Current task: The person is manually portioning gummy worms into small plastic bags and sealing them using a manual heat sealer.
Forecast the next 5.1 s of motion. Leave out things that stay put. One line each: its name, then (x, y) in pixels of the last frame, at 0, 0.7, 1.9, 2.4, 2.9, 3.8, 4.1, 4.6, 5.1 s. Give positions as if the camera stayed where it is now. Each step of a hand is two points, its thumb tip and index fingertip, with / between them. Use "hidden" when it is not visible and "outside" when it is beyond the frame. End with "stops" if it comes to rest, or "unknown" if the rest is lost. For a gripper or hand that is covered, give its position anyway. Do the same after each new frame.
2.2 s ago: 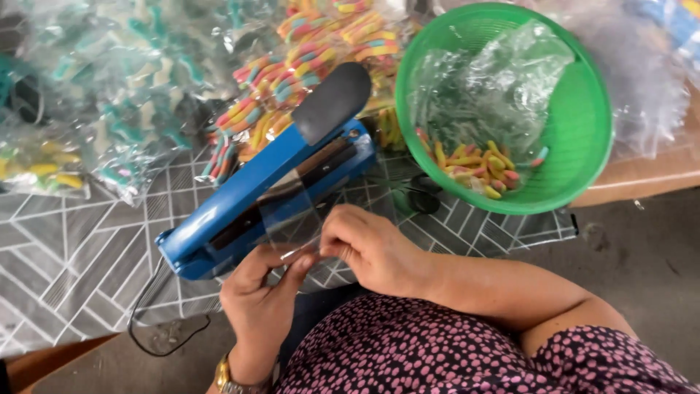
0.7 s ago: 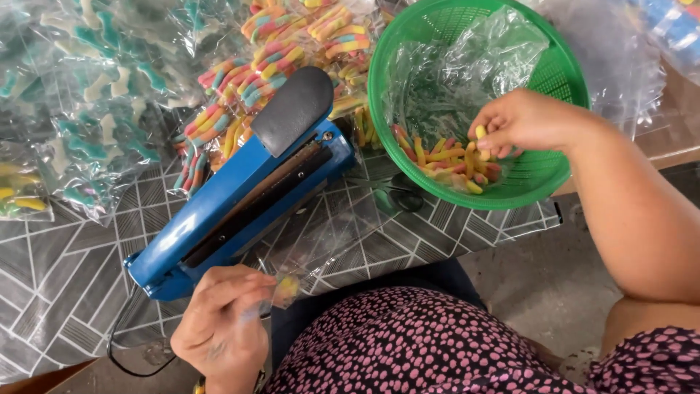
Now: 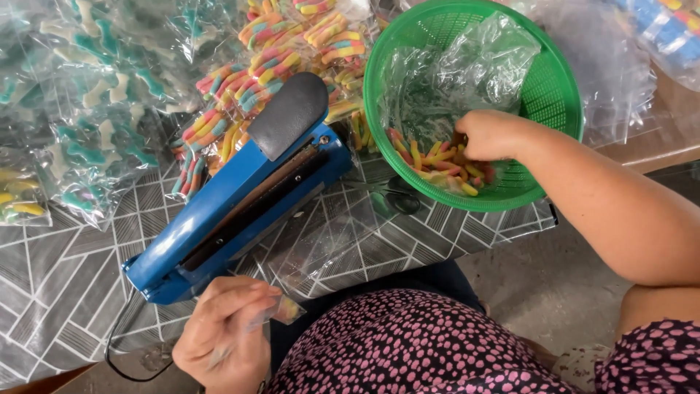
small clear plastic bag: (266, 311) (271, 304) (280, 302) (280, 303) (279, 298) (315, 255) (305, 257) (314, 257) (320, 261)
bunch of pink and yellow gummy worms: hidden hidden hidden hidden (476, 146) (347, 191) (341, 214) (329, 217) (328, 223)
left hand: (264, 293)/(264, 289) (261, 290)/(263, 283) (276, 288)/(280, 279) (277, 288)/(280, 279) (273, 286)/(273, 276) (291, 265)/(298, 259) (292, 267)/(304, 253) (295, 270)/(307, 246) (306, 276)/(315, 258)
right hand: (474, 152)/(458, 139) (459, 146)/(453, 142) (434, 115)/(424, 101) (463, 135)/(459, 117) (492, 158)/(487, 149) (364, 200)/(351, 175) (356, 216)/(337, 201) (340, 216)/(326, 219) (341, 219)/(322, 212)

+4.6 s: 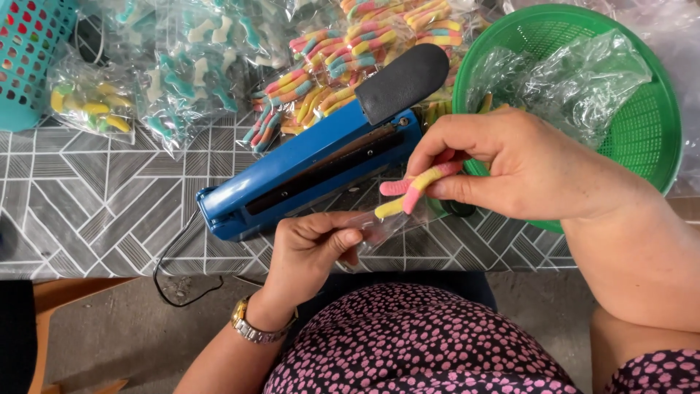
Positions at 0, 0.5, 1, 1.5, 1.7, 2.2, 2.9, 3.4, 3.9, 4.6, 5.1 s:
small clear plastic bag: (377, 228) (382, 232) (374, 227) (378, 226) (379, 223) (378, 212) (366, 209) (373, 227) (364, 222) (367, 230) (361, 231)
bunch of pink and yellow gummy worms: (416, 188) (409, 195) (413, 191) (402, 194) (402, 187) (396, 185) (368, 192) (373, 216) (363, 214) (368, 227) (363, 226)
left hand: (359, 234)/(371, 215) (366, 243)/(375, 229) (362, 233)/(372, 214) (362, 233)/(369, 215) (362, 232)/(370, 212) (366, 228)/(373, 207) (367, 216)/(372, 197) (374, 235)/(378, 214) (373, 223)/(360, 189) (382, 238)/(377, 205) (382, 234)/(374, 208)
right hand: (426, 190)/(413, 190) (423, 195)/(407, 183) (425, 195)/(409, 185) (406, 191)/(401, 191) (398, 180)/(387, 178) (392, 185)/(391, 169) (379, 180)/(357, 169) (378, 197)/(353, 201) (374, 218)/(357, 196) (383, 236)/(377, 214) (386, 226)/(371, 236)

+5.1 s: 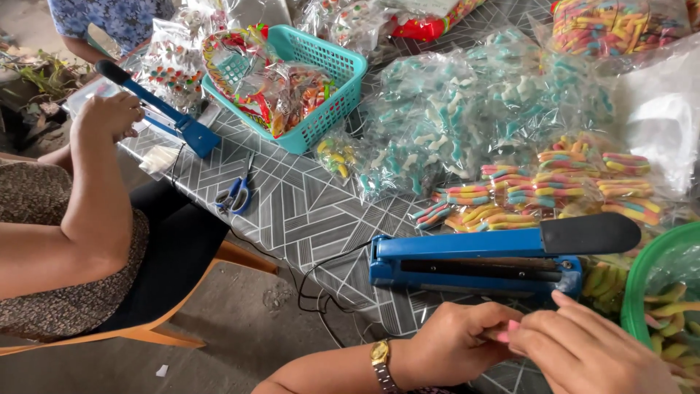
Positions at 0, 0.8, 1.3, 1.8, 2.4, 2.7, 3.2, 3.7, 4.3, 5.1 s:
small clear plastic bag: (501, 336) (487, 333) (476, 321) (494, 320) (493, 330) (473, 317) stops
bunch of pink and yellow gummy worms: (504, 333) (487, 329) (474, 321) (495, 322) (492, 320) (465, 292) stops
left hand: (519, 351)/(522, 324) (504, 344)/(508, 334) (488, 334)/(479, 327) (505, 351)/(508, 320) (515, 356)/(507, 333) (486, 304)/(482, 307) (475, 302)/(474, 315) stops
right hand: (530, 344)/(509, 346) (503, 324)/(492, 325) (484, 310)/(493, 276) (508, 295)/(515, 292) (515, 294)/(527, 274) (464, 317)/(456, 280) (467, 305)/(470, 264) (469, 309)/(480, 268) (454, 299)/(472, 264) (462, 291)/(479, 271)

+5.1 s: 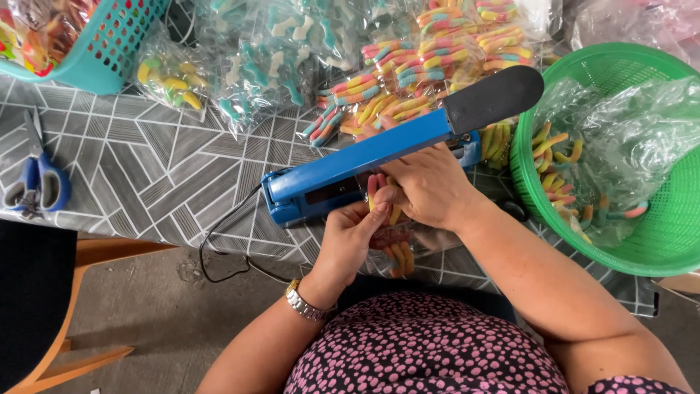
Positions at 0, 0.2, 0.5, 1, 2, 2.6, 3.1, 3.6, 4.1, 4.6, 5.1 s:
small clear plastic bag: (388, 221) (386, 217) (385, 219) (385, 220) (385, 233) (386, 234) (385, 234) (384, 232) (383, 235) (388, 238) (383, 227)
blue heat sealer with black handle: (370, 166) (370, 166) (375, 169) (374, 173) (385, 167) (382, 170) (383, 169) (381, 167) (378, 171) (381, 174) (374, 168)
left hand: (386, 203)/(391, 216) (388, 200)/(395, 216) (384, 207)/(396, 217) (382, 205)/(394, 214) (398, 227)/(404, 235) (399, 228)/(407, 234) (398, 227)/(405, 228) (395, 226)/(403, 230) (395, 223)/(400, 230) (402, 223)/(399, 229) (400, 218)/(393, 222)
right hand: (375, 199)/(386, 170) (399, 202)/(396, 180) (385, 44)/(425, 21) (400, 79)/(422, 73) (429, 104)/(423, 114) (425, 102)/(425, 113) (410, 105)/(422, 107) (411, 96)/(423, 104) (405, 99)/(420, 108) (413, 96)/(422, 96) (413, 204)/(396, 180)

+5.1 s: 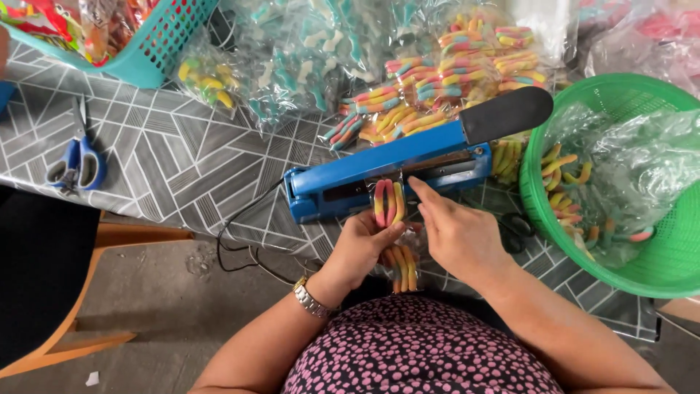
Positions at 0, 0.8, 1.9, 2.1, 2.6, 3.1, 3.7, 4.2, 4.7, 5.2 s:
small clear plastic bag: (394, 228) (393, 244) (394, 238) (411, 232) (414, 230) (434, 222) (649, 158) (521, 20) (453, 85) (453, 85)
bunch of pink and yellow gummy worms: (388, 204) (384, 200) (394, 214) (417, 223) (422, 222) (463, 203) (698, 141) (568, 12) hidden hidden
small clear plastic bag: (445, 240) (445, 240) (445, 240) (445, 240) (445, 240) (445, 240) (445, 240) (445, 240) (445, 240) (428, 241)
left hand: (411, 220)/(404, 224) (402, 228)/(395, 230) (417, 227)/(411, 230) (439, 243)/(436, 240) (442, 249)/(433, 247) (445, 266)/(439, 251) (440, 281)/(440, 228) (425, 284)/(436, 251) (406, 249)/(408, 243) (401, 242)/(394, 239)
right hand: (424, 205)/(410, 182) (383, 207)/(372, 189) (408, 193)/(407, 190) (464, 184)/(447, 175) (457, 199)/(485, 166) (466, 203)/(474, 191) outside/(689, 121) (606, 9)/outside (498, 229)/(492, 226) (462, 242)/(459, 214)

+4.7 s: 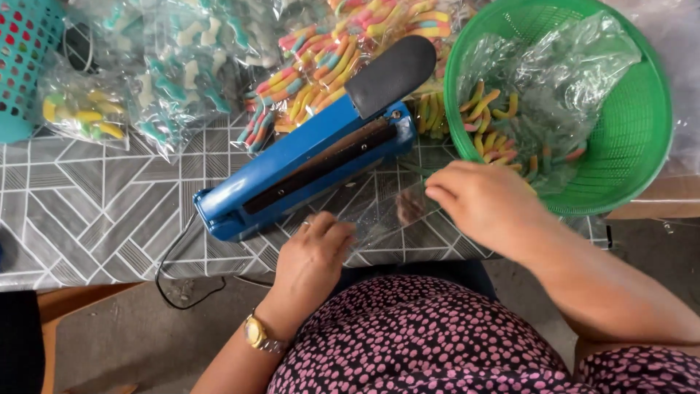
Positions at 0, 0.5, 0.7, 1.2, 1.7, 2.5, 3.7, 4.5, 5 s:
left hand: (351, 238)/(351, 230) (348, 228)/(340, 228) (344, 229)/(350, 236) (318, 245)/(317, 218) (359, 252)/(363, 252) (340, 241)/(349, 234) (343, 239)/(350, 235) stops
right hand: (433, 192)/(428, 190) (410, 209)/(399, 183) (409, 207)/(406, 198) (420, 190)/(421, 202) (384, 243)/(403, 246) (508, 116)/(497, 119) (512, 118)/(490, 105) (517, 118)/(511, 129) (516, 122)/(496, 116)

